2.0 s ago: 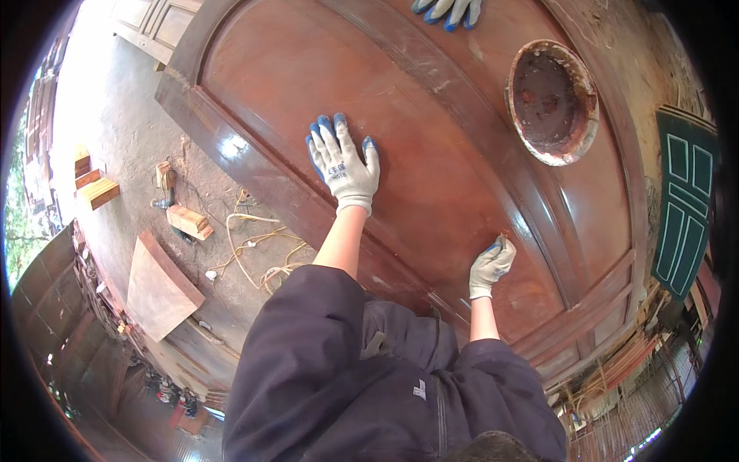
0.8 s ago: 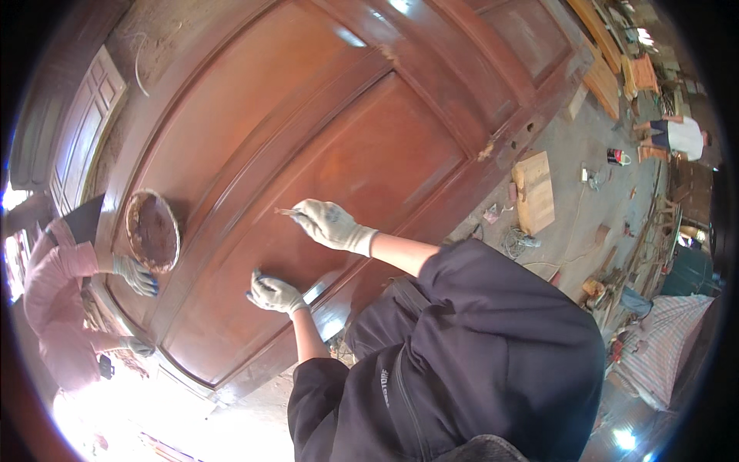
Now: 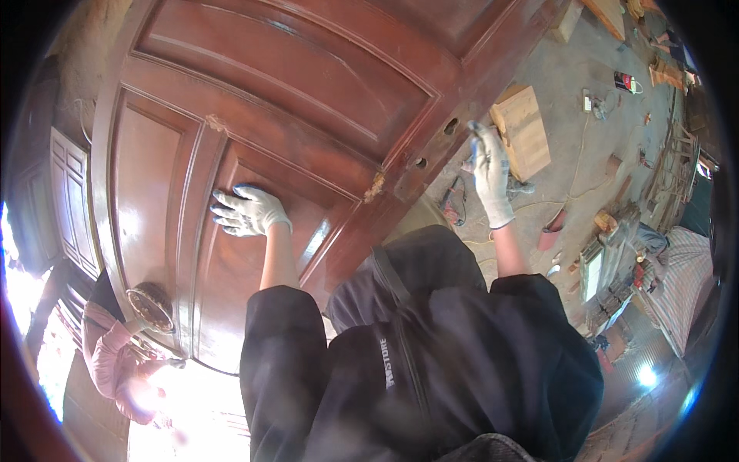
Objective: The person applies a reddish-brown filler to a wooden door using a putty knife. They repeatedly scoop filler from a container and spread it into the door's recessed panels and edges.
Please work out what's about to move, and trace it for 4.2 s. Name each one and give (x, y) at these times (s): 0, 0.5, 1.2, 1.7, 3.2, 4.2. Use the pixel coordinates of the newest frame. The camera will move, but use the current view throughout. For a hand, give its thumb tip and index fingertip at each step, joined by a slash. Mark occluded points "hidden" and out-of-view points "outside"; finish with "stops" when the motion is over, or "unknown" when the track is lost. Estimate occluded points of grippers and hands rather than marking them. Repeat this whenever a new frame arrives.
small metal putty knife: (472, 127) (471, 92) (450, 96) (448, 99) (460, 75) (462, 87)
right hand: (475, 141)/(474, 127) (478, 106)/(474, 90) (465, 110)/(457, 97) (462, 113)/(452, 101) (477, 94)/(467, 76) (478, 102)/(467, 84)

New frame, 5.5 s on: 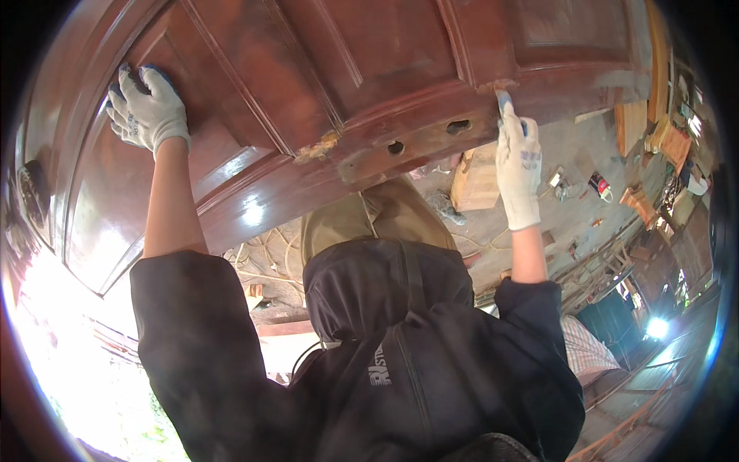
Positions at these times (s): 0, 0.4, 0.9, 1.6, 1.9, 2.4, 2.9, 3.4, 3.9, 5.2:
small metal putty knife: (503, 99) (506, 132) (319, 89) (27, 208) (36, 189) (39, 186) (41, 180) (23, 202) (39, 187) (120, 185)
left hand: (146, 68)/(122, 66) (153, 61)/(131, 63) (163, 58)/(135, 62) (94, 229)/(87, 239) (96, 227)/(88, 235) (96, 227)/(88, 234) (96, 227)/(88, 235) (98, 228)/(88, 236) (96, 226)/(87, 233) (90, 210)/(81, 210)
right hand: (507, 127)/(507, 99) (503, 150)/(512, 131) (329, 103)/(325, 93) (24, 210)/(24, 200) (33, 192)/(33, 182) (36, 189)/(36, 182) (35, 181)/(38, 172) unknown

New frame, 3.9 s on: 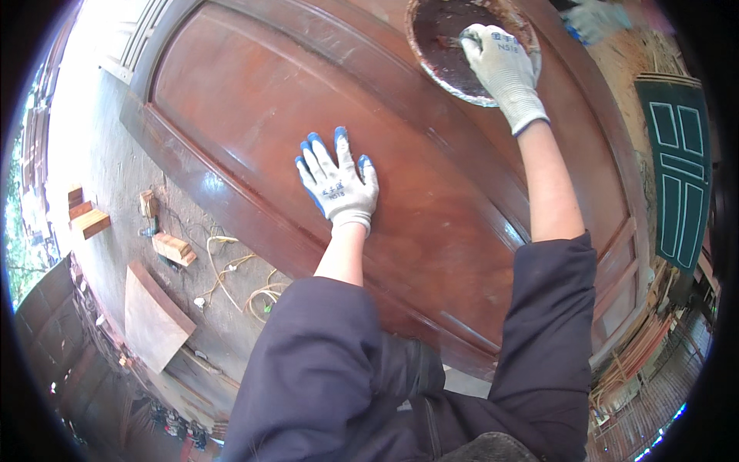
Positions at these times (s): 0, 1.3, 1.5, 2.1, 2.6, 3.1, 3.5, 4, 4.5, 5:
small metal putty knife: (460, 42) (534, 351) (542, 360) (567, 333) (588, 326) (587, 320) (589, 326) stops
left hand: (363, 159)/(340, 129) (422, 185)/(423, 165) (535, 244)/(539, 223) (542, 242)/(543, 222) stops
right hand: (469, 38)/(472, 37) (530, 361)/(525, 357) (540, 365)/(537, 363) (566, 340)/(563, 337) (582, 331)/(586, 329) (582, 324)/(585, 322) (583, 328)/(586, 326) (584, 329)/(585, 326) (577, 326)/(582, 325) (575, 328)/(580, 327)

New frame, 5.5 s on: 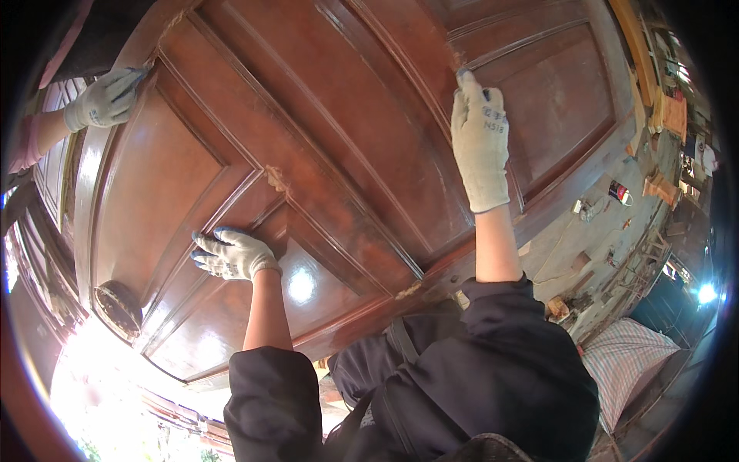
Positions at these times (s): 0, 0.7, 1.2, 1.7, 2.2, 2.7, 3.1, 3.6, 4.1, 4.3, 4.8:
small metal putty knife: (461, 72) (477, 83) (475, 76) (478, 53) (454, 57) (464, 55) (468, 61) (474, 88) (420, 178) (335, 256) (195, 325)
right hand: (458, 94)/(466, 70) (479, 95)/(481, 81) (489, 79)/(490, 74) (490, 68)/(489, 52) (458, 83)/(461, 64) (463, 82)/(467, 61) (468, 87)/(472, 67) (478, 108)/(479, 89) (433, 198)/(416, 175) (341, 272)/(339, 254) (202, 330)/(197, 324)

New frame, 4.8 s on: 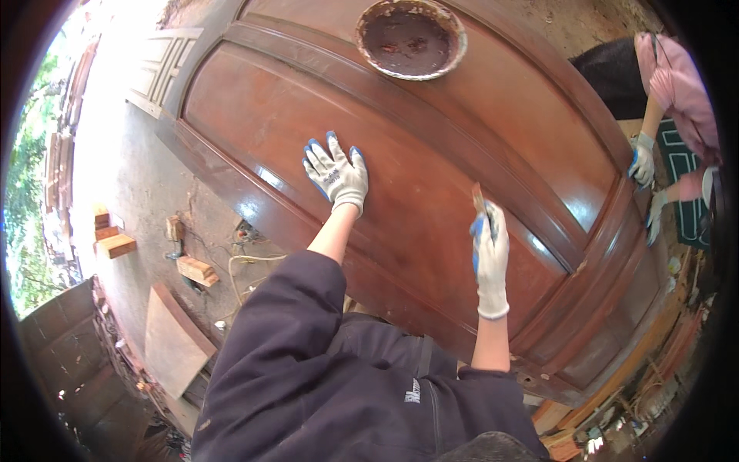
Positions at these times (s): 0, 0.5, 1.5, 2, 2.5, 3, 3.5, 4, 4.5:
small metal putty knife: (479, 202) (460, 97) (455, 87) (452, 90) (467, 80) (436, 38) (412, 41) (409, 44) (423, 40)
right hand: (484, 217)/(480, 204) (463, 111)/(459, 88) (471, 91)/(464, 88) (465, 91)/(458, 90) (478, 85)/(471, 82) (444, 35)/(442, 33) (415, 36)/(417, 36) (412, 39)/(413, 37) (437, 39)/(434, 41)

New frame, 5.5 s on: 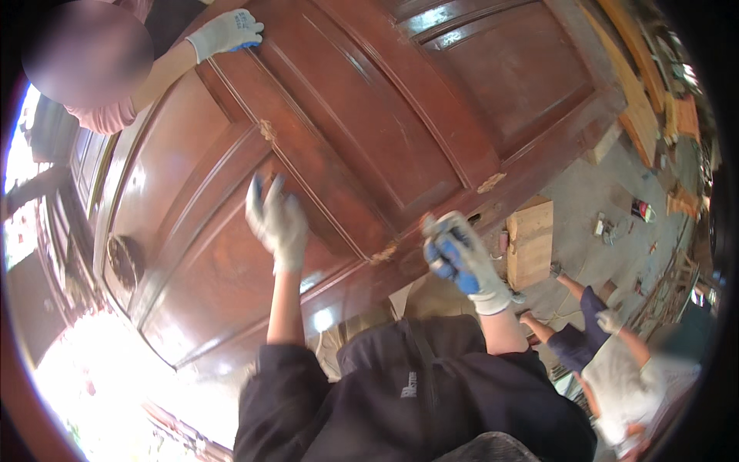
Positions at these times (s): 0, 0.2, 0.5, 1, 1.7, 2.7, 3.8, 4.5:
small metal putty knife: (431, 225) (516, 171) (463, 80) (420, 54) (427, 49) stops
left hand: (281, 200)/(271, 181) (360, 79)/(334, 58) (356, 72)/(323, 54) (361, 78)/(330, 57) (362, 78)/(331, 58) (365, 76)/(335, 53) stops
right hand: (440, 234)/(433, 235) (522, 176)/(510, 172) (473, 92)/(472, 78) (435, 70)/(432, 51) (438, 63)/(435, 50) (436, 50)/(435, 43) (435, 61)/(431, 49) (435, 62)/(431, 50)

